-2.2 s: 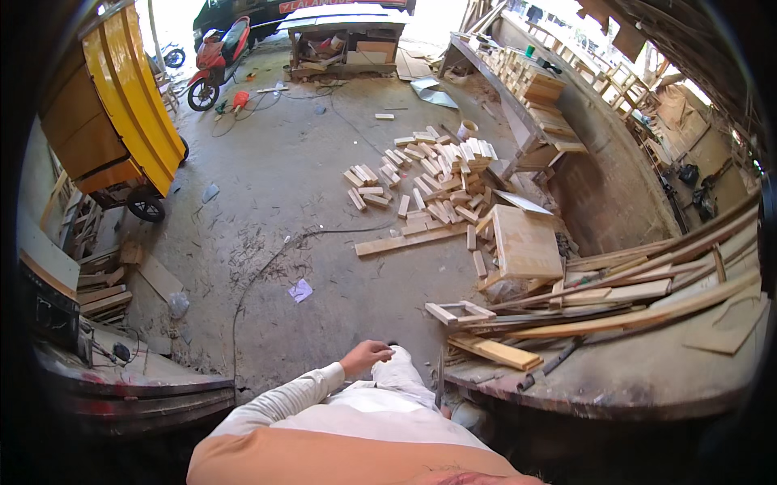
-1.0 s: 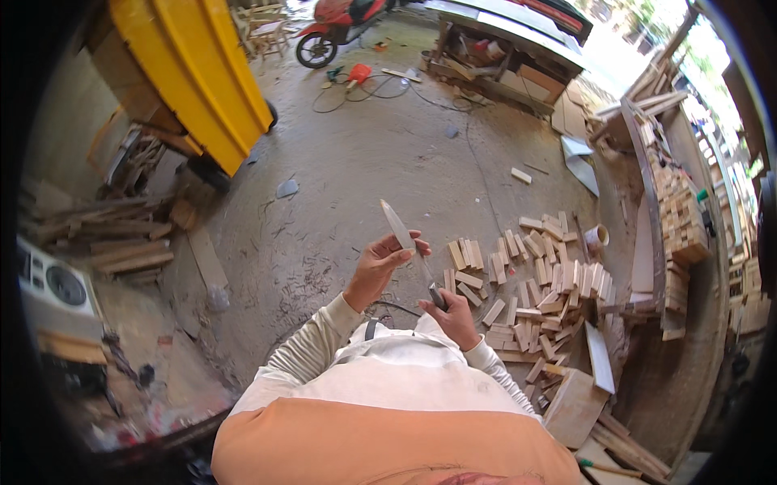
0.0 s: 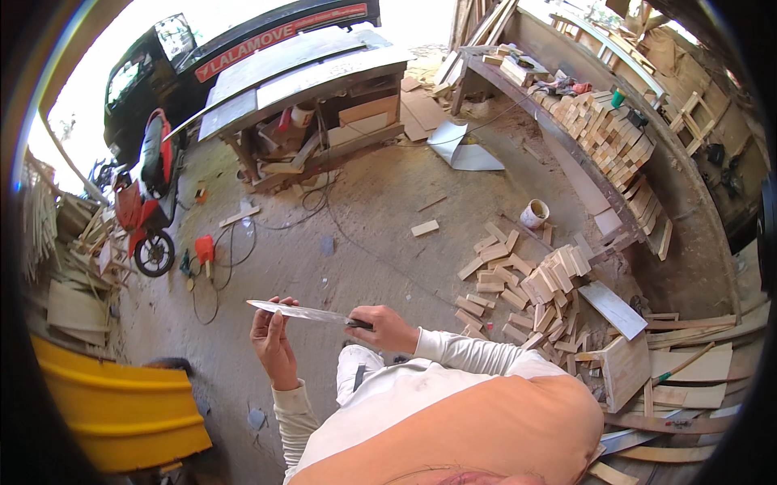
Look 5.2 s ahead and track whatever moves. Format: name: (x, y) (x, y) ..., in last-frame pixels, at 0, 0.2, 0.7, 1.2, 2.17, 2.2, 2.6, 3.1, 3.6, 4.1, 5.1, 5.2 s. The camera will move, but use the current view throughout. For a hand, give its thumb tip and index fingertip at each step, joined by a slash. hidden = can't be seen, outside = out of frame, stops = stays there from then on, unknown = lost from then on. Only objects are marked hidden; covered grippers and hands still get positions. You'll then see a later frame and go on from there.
large knife with dark handle: (310, 314) (319, 248) (466, 164) (440, 99) (456, 53) (456, 54) (472, 59) (485, 57) (487, 54) stops
pink and gray rag: (562, 87) (562, 87) (562, 87) (562, 87) (562, 87) (563, 83) (566, 76) (554, 78) (549, 69) (532, 53) stops
corded angle grinder: hidden hidden hidden (548, 89) (548, 89) (548, 89) (548, 89) (548, 89) (548, 89) (551, 85) (551, 59) (544, 60)
left hand: (278, 316)/(276, 300) (288, 239)/(291, 231) (376, 207)/(365, 211) (446, 107)/(449, 114) (453, 58)/(453, 61) (454, 59)/(454, 62) (474, 63)/(474, 66) (487, 62)/(487, 64) (489, 59)/(489, 61) (492, 57)/(496, 60) (489, 55)/(490, 58) (489, 56)/(489, 59)
right hand: (348, 333)/(353, 325) (352, 272)/(357, 270) (448, 181)/(447, 191) (440, 122)/(445, 115) (565, 88)/(566, 99) (566, 89)/(568, 101) (554, 63)/(553, 63) (556, 88)/(572, 91) (558, 64)/(559, 64) (550, 89)/(552, 101) (565, 69)/(554, 71) (558, 70)/(547, 72)

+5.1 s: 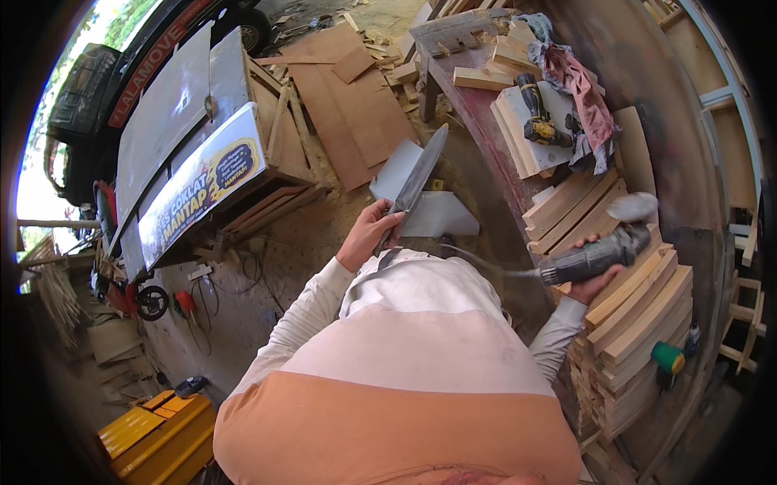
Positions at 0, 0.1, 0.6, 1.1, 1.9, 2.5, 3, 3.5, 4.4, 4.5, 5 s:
large knife with dark handle: (414, 184) (416, 181) (387, 182) (383, 171) (383, 192) (386, 183) (404, 159) (386, 184) stops
corded angle grinder: (597, 255) (577, 248) (537, 226) (420, 220) (431, 200) (447, 190) (423, 217) (448, 180) (439, 195) (453, 175) (438, 199)
left hand: (402, 212)/(403, 217) (402, 210)/(403, 215) (369, 209)/(376, 217) (358, 200)/(364, 212) (361, 206)/(362, 221) (358, 202)/(361, 215) (361, 197)/(365, 207) (356, 202)/(359, 213) stops
right hand: (624, 265)/(602, 232) (606, 254)/(581, 225) (581, 224)/(545, 207) (425, 251)/(438, 216) (427, 229)/(442, 198) (438, 215)/(455, 188) (418, 245)/(432, 213) (438, 207)/(456, 180) (431, 226)/(449, 195) (441, 204)/(459, 179) (428, 226)/(447, 200)

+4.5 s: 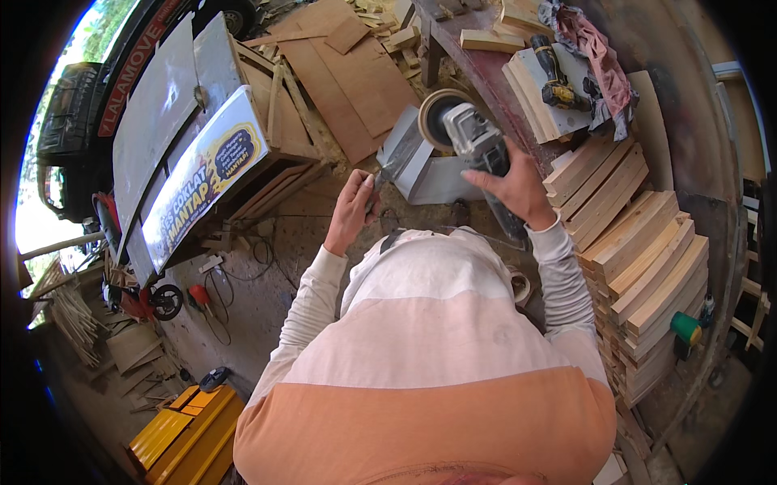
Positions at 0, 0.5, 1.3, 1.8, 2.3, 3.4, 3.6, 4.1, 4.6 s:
large knife with dark handle: (403, 150) (399, 155) (397, 149) (400, 197) (410, 178) (415, 185) (420, 180) (403, 207) (414, 185)
corded angle grinder: (483, 148) (466, 174) (510, 180) (454, 197) (491, 169) (491, 160) (518, 138) (455, 196) (481, 165)
left hand: (370, 178)/(374, 187) (372, 177)/(375, 187) (384, 189)/(393, 195) (404, 208)/(397, 214) (397, 222)/(390, 227) (405, 234)/(397, 235) stops
right hand: (468, 179)/(484, 150) (455, 203)/(471, 172) (494, 200)/(505, 175) (448, 225)/(464, 190) (477, 190)/(492, 163) (480, 181)/(493, 157) (504, 156)/(511, 143) (455, 228)/(468, 189) (472, 191)/(487, 161)

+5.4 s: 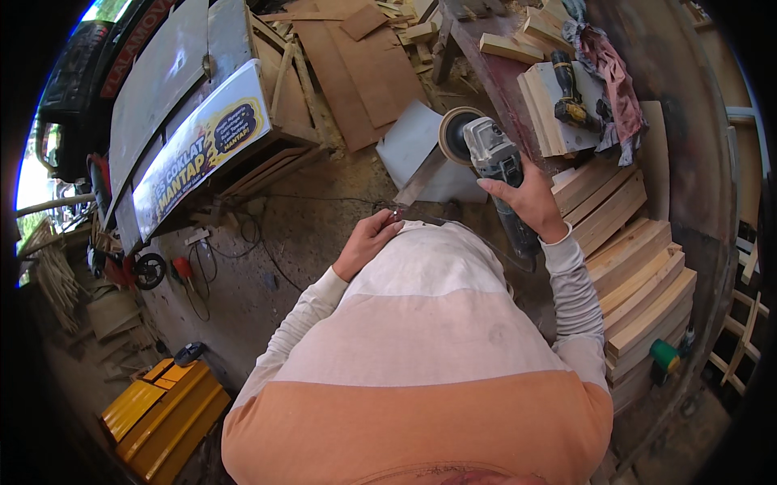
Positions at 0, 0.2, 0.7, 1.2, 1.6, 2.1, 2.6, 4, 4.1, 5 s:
large knife with dark handle: (420, 177) (415, 184) (406, 197) (420, 176) (418, 179) (399, 209) (421, 178) (424, 151) (432, 150) (425, 166)
corded angle grinder: (498, 164) (483, 175) (461, 193) (537, 153) (493, 172) (450, 206) (541, 152) (455, 214) (458, 209) (587, 218)
left hand: (401, 224)/(396, 231) (401, 224)/(394, 230) (401, 227)/(396, 231) (399, 228)/(397, 234) (403, 226)/(396, 233) (403, 226)/(397, 233) (397, 226)/(392, 231) (382, 193)/(377, 178) (383, 196)/(379, 181) (381, 207)/(379, 193)
right hand: (485, 183)/(499, 161) (470, 200)/(489, 171) (453, 221)/(473, 186) (522, 165)/(527, 154) (480, 197)/(498, 170) (448, 234)/(468, 199) (528, 165)/(531, 156) (450, 243)/(466, 203) (453, 239)/(470, 201) (615, 216)/(595, 200)

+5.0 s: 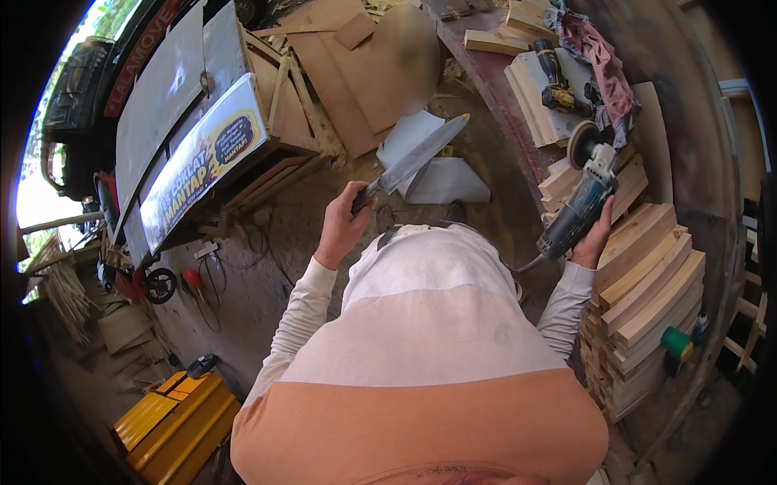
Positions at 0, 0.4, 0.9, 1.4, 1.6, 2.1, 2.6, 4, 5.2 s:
large knife with dark handle: (412, 161) (384, 121) (382, 126) (334, 142) (289, 160) (206, 203) (171, 217) (150, 253) (149, 255)
corded angle grinder: (583, 202) (649, 221) (629, 211) (629, 188) hidden hidden hidden hidden hidden
left hand: (371, 204)/(368, 191) (378, 180)/(384, 175) (391, 194)/(395, 195) (358, 195)/(358, 206) (319, 203)/(323, 212) (241, 238)/(251, 238) (237, 268)/(246, 260) (164, 245)/(167, 244) (161, 248)/(163, 248)
right hand: (612, 197)/(590, 183) (661, 229)/(653, 197) (614, 193)/(623, 201) (612, 190)/(631, 191) (600, 167)/(619, 169) (259, 200)/(262, 203) (187, 230)/(195, 235) (150, 246)/(149, 247) (148, 250)/(149, 250)

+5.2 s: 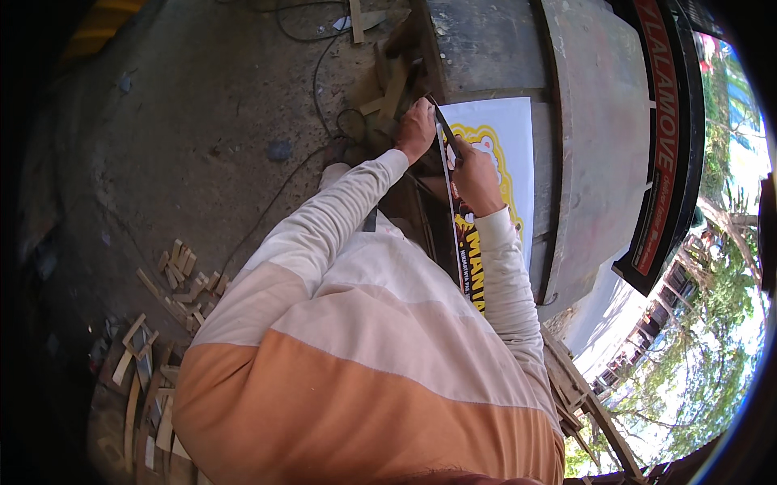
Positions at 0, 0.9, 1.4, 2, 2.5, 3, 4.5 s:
large knife with dark handle: (446, 129) (449, 128) (448, 128) (446, 138) (454, 158) (460, 187) (459, 249)
thin white banner edge strip: hidden (434, 118) (435, 125) (430, 138) (427, 150) (421, 163) (396, 194)
left hand: (433, 108)/(429, 109) (427, 112)/(432, 118) (425, 116)/(430, 121) (416, 127)/(421, 132) (405, 138)/(409, 140) (394, 157)/(397, 152) (332, 182)/(332, 182)
right hand: (461, 161)/(455, 142) (474, 156)/(464, 137) (470, 152)/(457, 134) (470, 168)/(462, 154) (472, 190)/(467, 172) (480, 215)/(471, 195) (476, 269)/(470, 257)

